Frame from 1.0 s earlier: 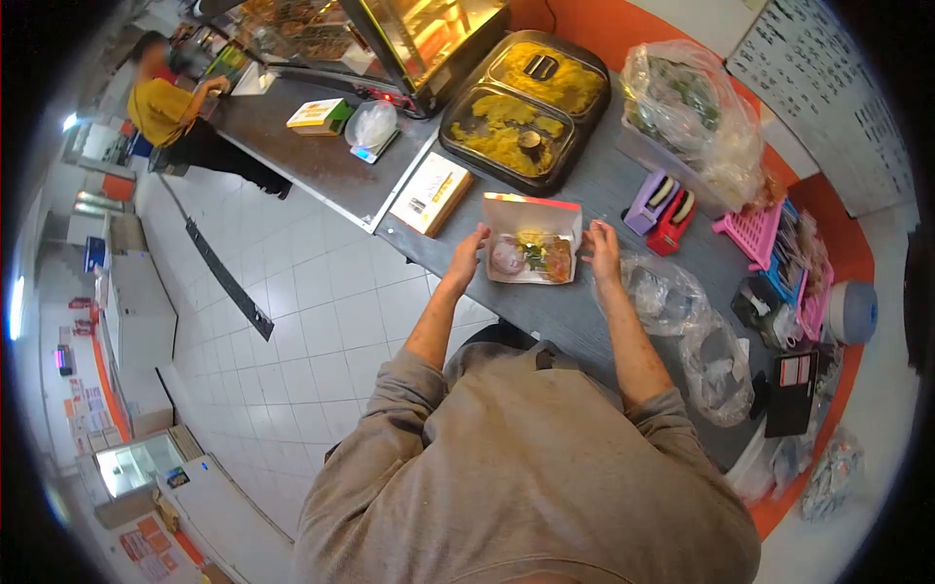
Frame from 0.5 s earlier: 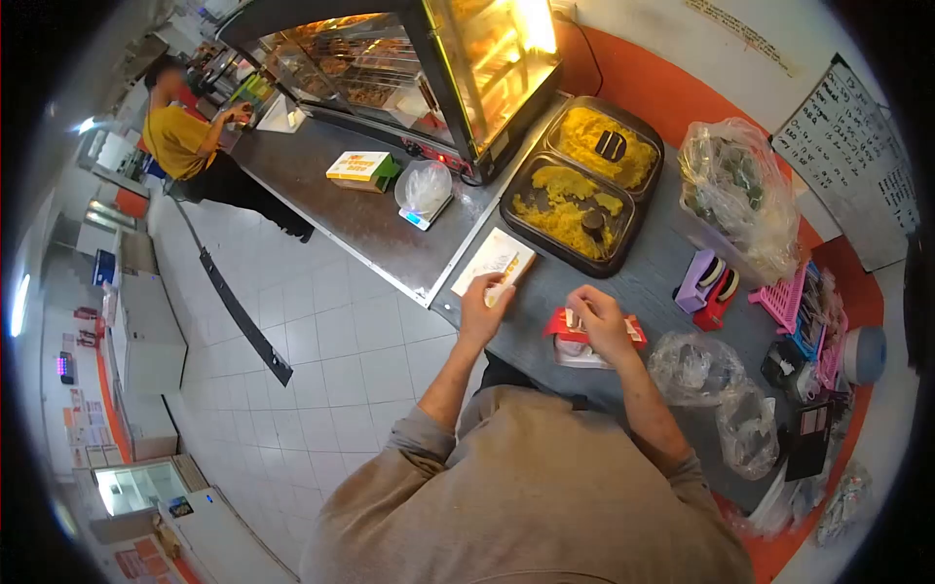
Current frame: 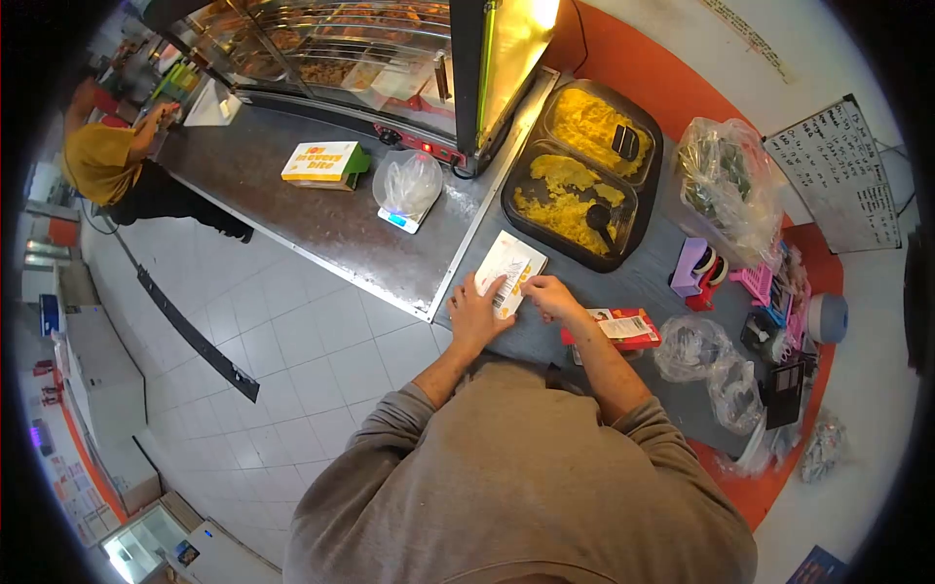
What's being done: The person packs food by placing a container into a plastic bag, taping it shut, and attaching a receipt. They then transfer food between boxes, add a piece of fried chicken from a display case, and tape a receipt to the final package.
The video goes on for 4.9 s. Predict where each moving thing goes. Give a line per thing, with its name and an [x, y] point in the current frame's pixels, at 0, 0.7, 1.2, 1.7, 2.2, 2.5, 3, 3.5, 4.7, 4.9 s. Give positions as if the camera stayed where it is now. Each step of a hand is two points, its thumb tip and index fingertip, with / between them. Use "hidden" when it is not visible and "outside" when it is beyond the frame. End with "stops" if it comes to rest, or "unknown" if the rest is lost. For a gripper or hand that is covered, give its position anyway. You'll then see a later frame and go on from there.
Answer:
white takeout box with receipt: [510, 273] [508, 277] [506, 290] [509, 293] [512, 293] [514, 291] [501, 291] stops
clear plastic glove: [408, 180] [408, 180] [408, 180] [408, 180] [408, 180] [408, 180] [409, 177] [440, 161] [660, 357] [675, 361]
left hand: [511, 320]/[500, 278] [500, 325]/[499, 278] [469, 319]/[495, 270] [471, 324]/[497, 272] [475, 328]/[499, 274] [481, 329]/[499, 273] [419, 187]/[399, 173] [410, 150]/[421, 147] [669, 408]/[672, 402] [677, 405]/[678, 402]
right hand: [524, 281]/[523, 291] [525, 290]/[535, 292] [515, 317]/[514, 324] [510, 320]/[511, 322] [509, 320]/[511, 323] [516, 318]/[515, 324] [533, 311]/[524, 316] [542, 246]/[541, 236] [666, 376]/[664, 361] [685, 375]/[685, 355]

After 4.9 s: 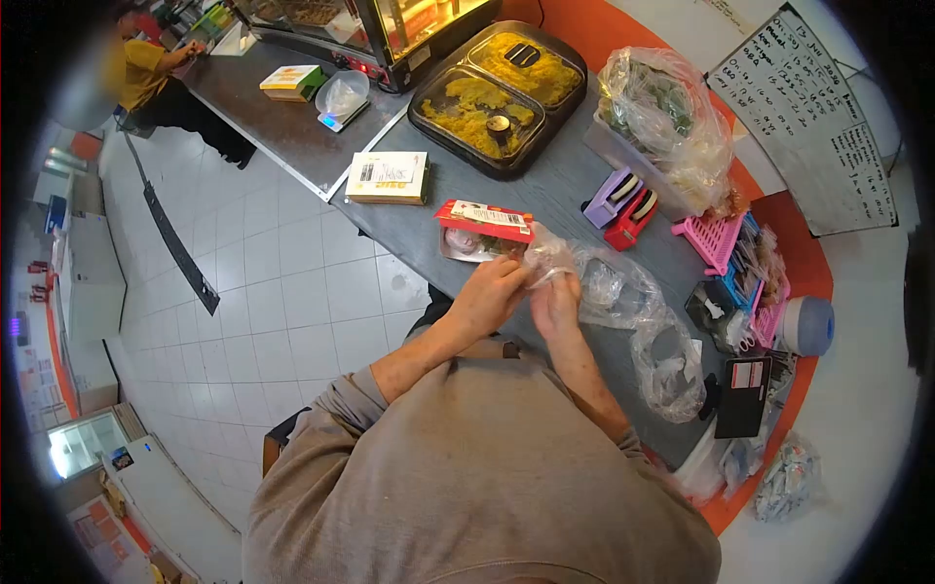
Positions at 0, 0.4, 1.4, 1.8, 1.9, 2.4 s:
red takeout box with food: [484, 232] [484, 232] [487, 231] [488, 214] [487, 216] [493, 227]
clear plastic glove: [549, 260] [567, 272] [576, 254] [513, 233] [510, 231] [537, 232]
left hand: [526, 292]/[524, 283] [546, 301]/[543, 296] [465, 252]/[472, 224] [463, 221]/[472, 177] [462, 229]/[469, 182] [466, 244]/[462, 192]
right hand: [545, 261]/[549, 239] [565, 256]/[554, 247] [563, 225]/[561, 224] [486, 229]/[497, 218] [487, 221]/[497, 212] [512, 216]/[518, 208]

